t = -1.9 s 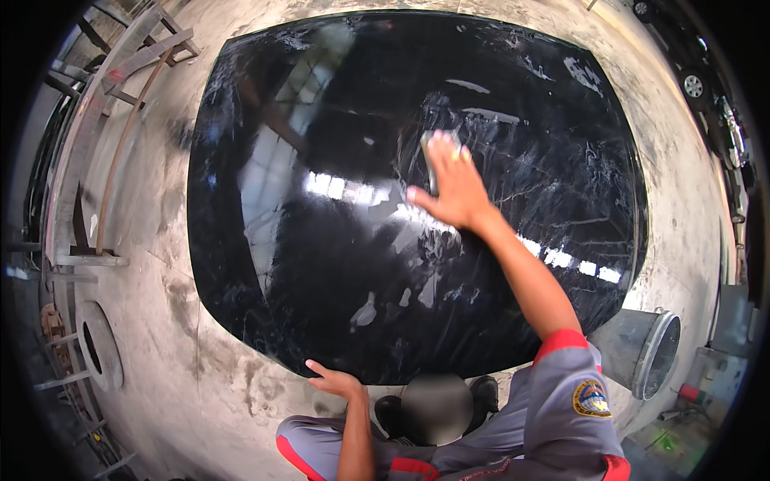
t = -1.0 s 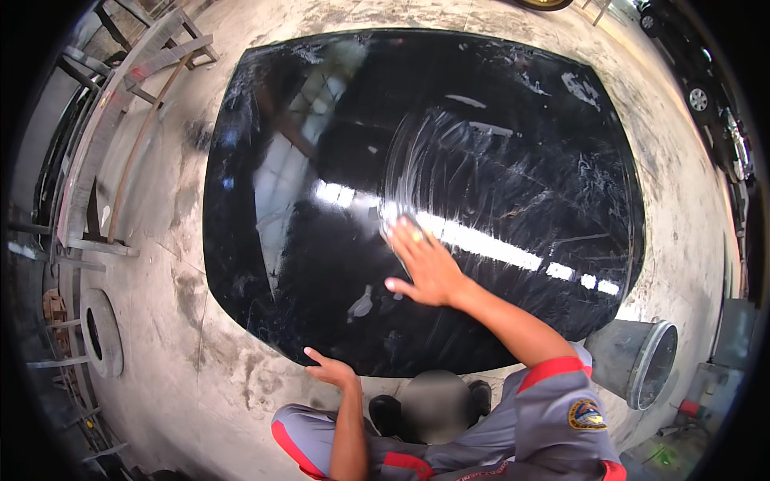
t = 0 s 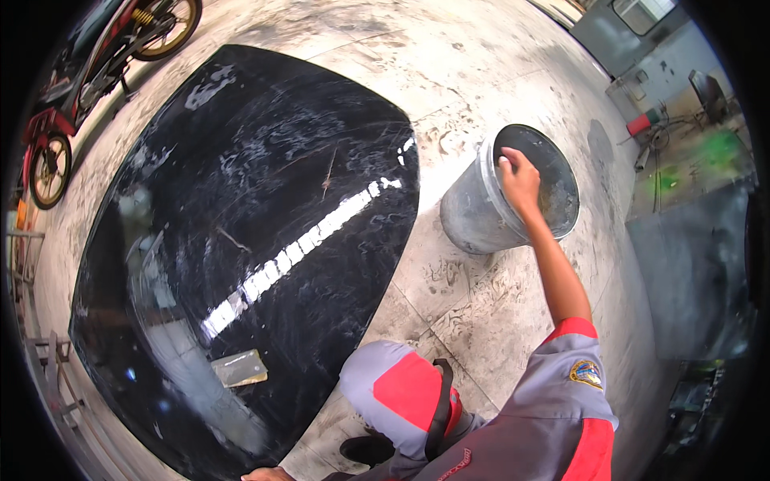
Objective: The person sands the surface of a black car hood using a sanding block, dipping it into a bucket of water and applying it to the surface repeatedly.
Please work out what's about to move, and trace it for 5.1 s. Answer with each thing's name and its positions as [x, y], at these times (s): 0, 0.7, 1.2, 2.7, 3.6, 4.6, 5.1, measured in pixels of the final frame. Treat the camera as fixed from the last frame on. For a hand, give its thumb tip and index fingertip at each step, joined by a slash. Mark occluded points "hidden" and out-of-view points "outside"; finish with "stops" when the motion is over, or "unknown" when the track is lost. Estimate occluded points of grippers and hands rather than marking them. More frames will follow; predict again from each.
gray and yellow sanding block: [239, 369] [239, 369] [239, 369] [238, 367] [468, 272] [475, 229] [178, 291]
gray plastic bucket: [510, 192] [481, 205] [449, 273] [442, 309] stops
left hand: [234, 472]/[257, 467] [248, 480]/[266, 471] [251, 480]/[266, 468] [249, 477]/[264, 467] outside [189, 453]/[185, 454] [187, 444]/[183, 443]
right hand: [503, 158]/[505, 150] [484, 242]/[497, 235] [451, 338]/[462, 325] [247, 373]/[241, 355] [461, 278]/[453, 272] [475, 218]/[471, 217] [186, 294]/[170, 276]

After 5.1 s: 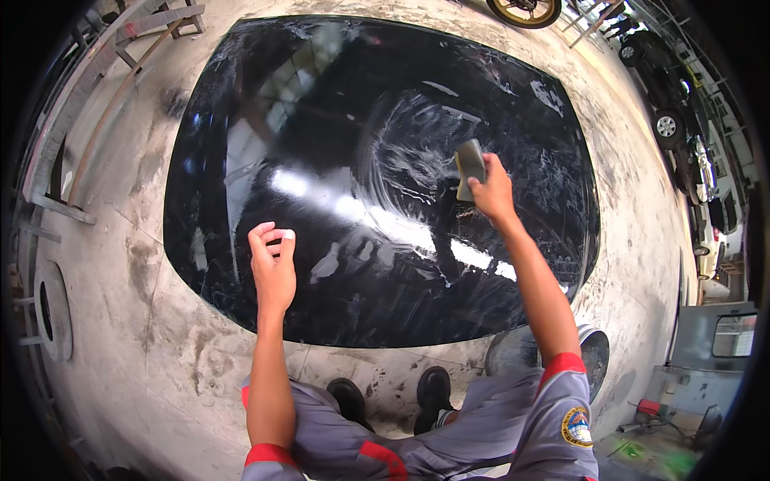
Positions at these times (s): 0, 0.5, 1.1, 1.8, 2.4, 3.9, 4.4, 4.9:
gray and yellow sanding block: [470, 168] [461, 182] [371, 255] [356, 179] [388, 234] [407, 255] [459, 242] [451, 228]
left hand: [289, 232]/[272, 224] [297, 220]/[284, 214] [243, 224]/[239, 222] [243, 238]/[234, 234] [238, 229]/[227, 222] [271, 222]/[243, 204] [388, 282]/[382, 238] [342, 249]/[325, 212]
right hand: [473, 178]/[480, 156] [458, 197]/[456, 174] [356, 275]/[356, 233] [333, 203]/[342, 168] [370, 262]/[374, 225] [438, 233]/[409, 227] [467, 240]/[472, 217] [415, 238]/[434, 207]

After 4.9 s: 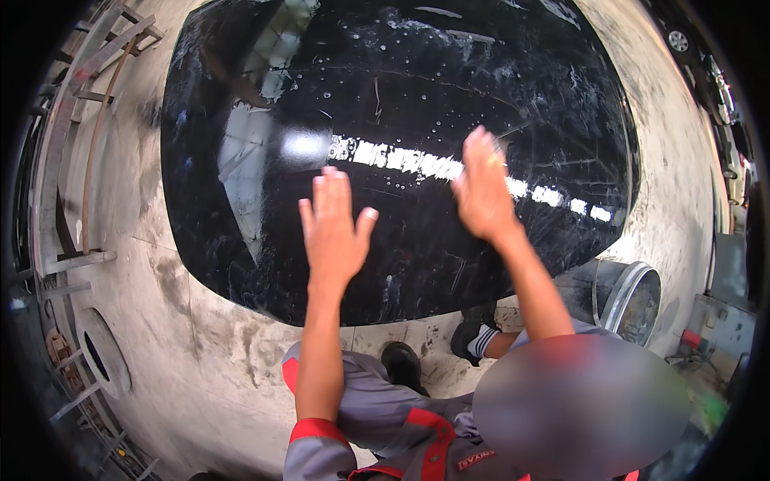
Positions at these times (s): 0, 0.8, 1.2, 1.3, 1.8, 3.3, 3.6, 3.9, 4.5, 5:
gray and yellow sanding block: [480, 162] [516, 196] [520, 193] [513, 193] [470, 190] [446, 152] [464, 168] [500, 73] [428, 117] [434, 76]
left hand: [362, 217]/[333, 180] [469, 224]/[460, 179] [467, 197]/[449, 156] [473, 198]/[455, 154] [449, 247]/[447, 192] [199, 269]/[194, 293] [197, 270]/[192, 294] [201, 265]/[197, 287] [197, 273]/[193, 295] [200, 271]/[194, 292]
right hand: [443, 187]/[458, 148] [550, 197]/[521, 178] [557, 199]/[529, 178] [548, 196]/[516, 176] [515, 185]/[477, 169] [422, 175]/[451, 120] [434, 190]/[466, 134] [457, 91]/[495, 63] [401, 142]/[425, 86] [402, 119]/[424, 65]

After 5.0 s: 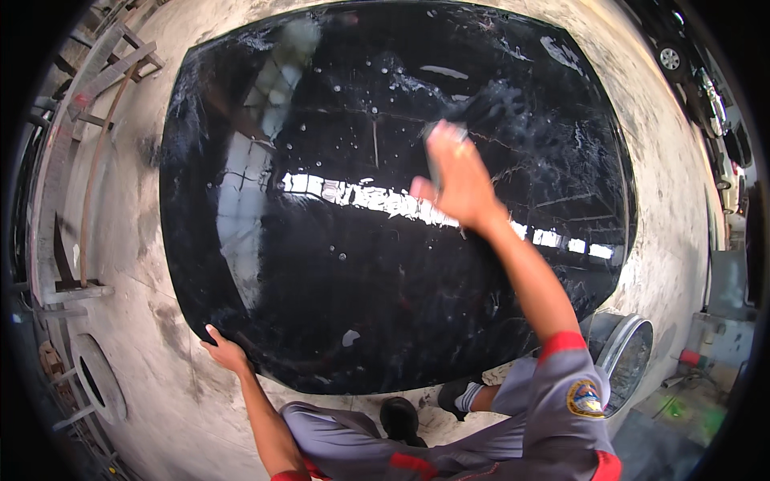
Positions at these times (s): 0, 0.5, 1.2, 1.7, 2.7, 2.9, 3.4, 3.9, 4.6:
gray and yellow sanding block: [445, 152] [455, 118] [320, 245] [377, 158] [326, 228] [326, 194] [356, 150] [320, 236] [348, 154]
right hand: [411, 198]/[435, 138] [406, 152]/[439, 106] [315, 291]/[308, 222] [342, 219]/[359, 157] [315, 278]/[314, 204] [315, 252]/[316, 183] [322, 204]/[342, 139] [309, 284]/[308, 213] [313, 209]/[334, 143]

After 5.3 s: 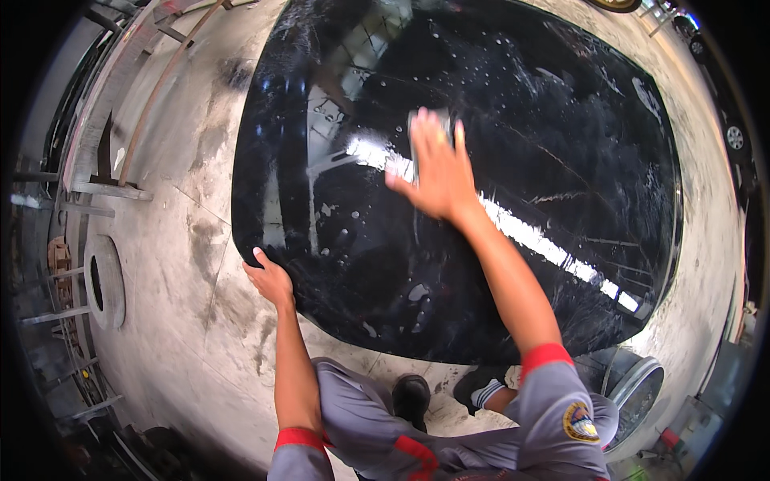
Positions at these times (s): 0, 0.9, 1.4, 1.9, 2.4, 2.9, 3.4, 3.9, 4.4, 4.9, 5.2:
gray and yellow sanding block: [431, 141] [580, 147] [540, 202] [529, 289] [520, 307] [487, 305] [459, 271] [500, 215] [484, 250] [439, 328] [498, 273]
left hand: [256, 247]/[243, 261] [258, 245]/[248, 258] [247, 248]/[238, 263] [249, 254]/[240, 267] [287, 271]/[255, 278] [297, 280]/[263, 284] [318, 285]/[274, 282] [335, 278]/[281, 278] [328, 269]/[279, 280] [313, 264]/[274, 285] [311, 263]/[275, 283]
right hand: [387, 188]/[418, 129] [534, 157]/[571, 132] [509, 228]/[543, 184] [502, 316]/[530, 264] [489, 326]/[521, 276] [451, 327]/[484, 276] [417, 300]/[458, 253] [437, 240]/[483, 200] [433, 277]/[481, 233] [397, 343]/[443, 299] [447, 289]/[502, 257]

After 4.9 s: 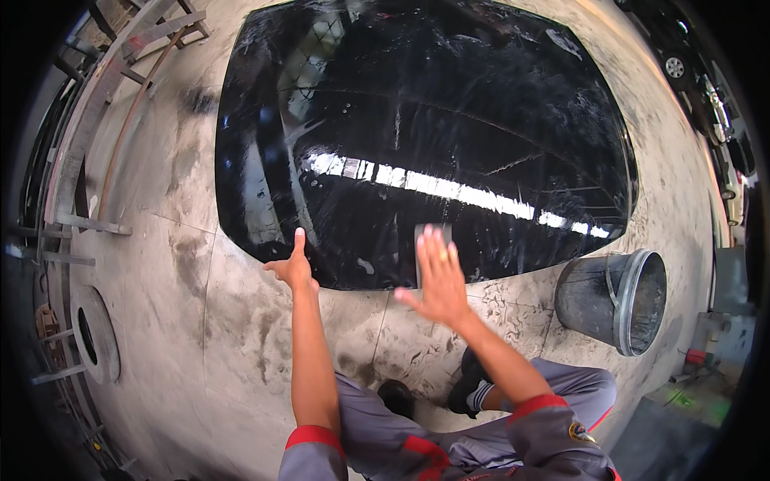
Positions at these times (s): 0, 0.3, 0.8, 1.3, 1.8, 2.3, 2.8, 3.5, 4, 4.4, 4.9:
gray and yellow sanding block: [433, 254] [470, 187] [420, 266] [423, 257] [486, 211] [503, 239] [486, 265] [497, 259] [470, 266] [467, 267] [491, 241]
left hand: [301, 229]/[265, 269] [299, 228]/[267, 266] [302, 228]/[260, 270] [275, 229]/[264, 259] [281, 230]/[263, 257] [299, 229]/[260, 262] [303, 232]/[256, 263] [301, 235]/[254, 261] [297, 237]/[251, 258] stops
right hand: [397, 280]/[429, 225] [429, 214]/[469, 175] [383, 286]/[417, 235] [394, 284]/[423, 233] [440, 236]/[474, 197] [467, 238]/[512, 213] [450, 264]/[499, 239] [477, 253]/[525, 238] [424, 276]/[473, 245] [422, 282]/[467, 245] [452, 254]/[489, 216]

